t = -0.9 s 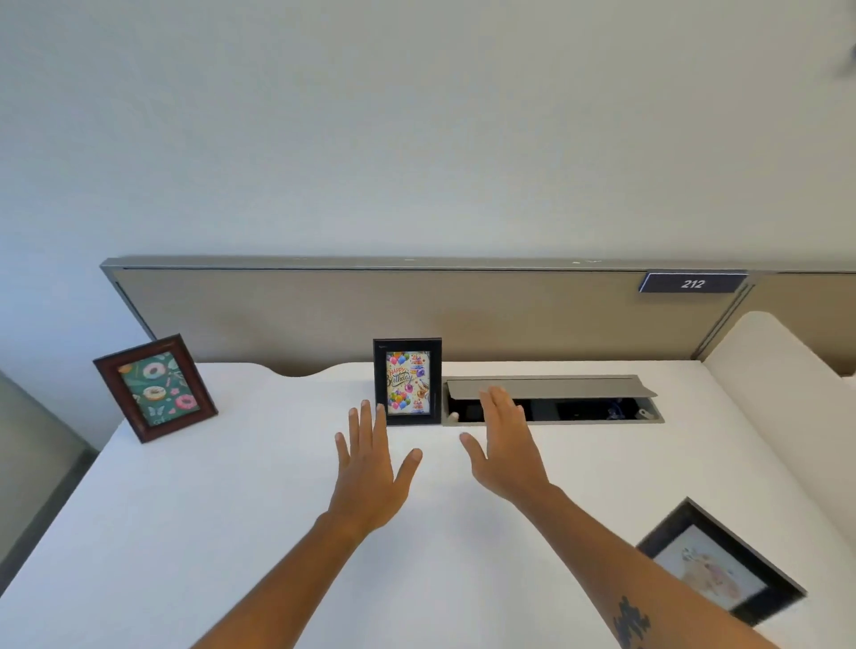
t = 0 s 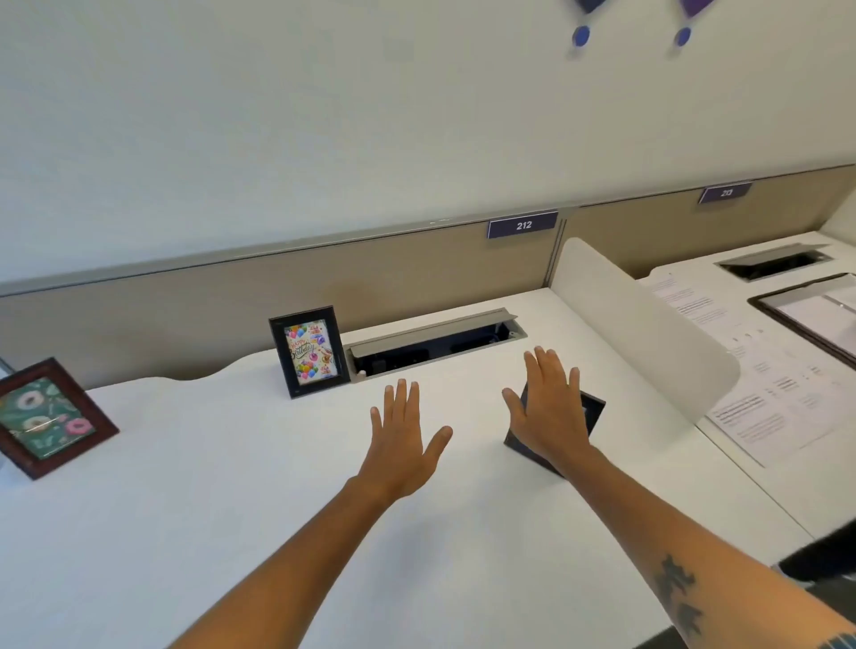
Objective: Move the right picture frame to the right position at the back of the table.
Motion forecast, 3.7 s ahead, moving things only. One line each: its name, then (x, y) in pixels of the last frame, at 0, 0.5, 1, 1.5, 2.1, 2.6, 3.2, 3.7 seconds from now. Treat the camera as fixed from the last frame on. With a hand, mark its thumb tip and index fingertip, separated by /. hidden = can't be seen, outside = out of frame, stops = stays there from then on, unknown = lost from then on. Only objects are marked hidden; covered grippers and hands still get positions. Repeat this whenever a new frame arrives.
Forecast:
black picture frame with flower pot print: (554, 428) (554, 428) (557, 423) (556, 422) (567, 369) (560, 313) (557, 298) (559, 298)
left hand: (446, 426)/(415, 383) (523, 402)/(494, 387) (532, 383)/(535, 392) (535, 382)/(540, 387) (543, 336)/(554, 330) (533, 278)/(534, 297) (529, 268)/(533, 281) (532, 270)/(536, 283)
right hand: (509, 390)/(532, 357) (600, 385)/(615, 378) (576, 417)/(569, 410) (574, 414)/(567, 411) (583, 351)/(573, 358) (578, 281)/(563, 297) (574, 268)/(559, 282) (575, 268)/(563, 279)

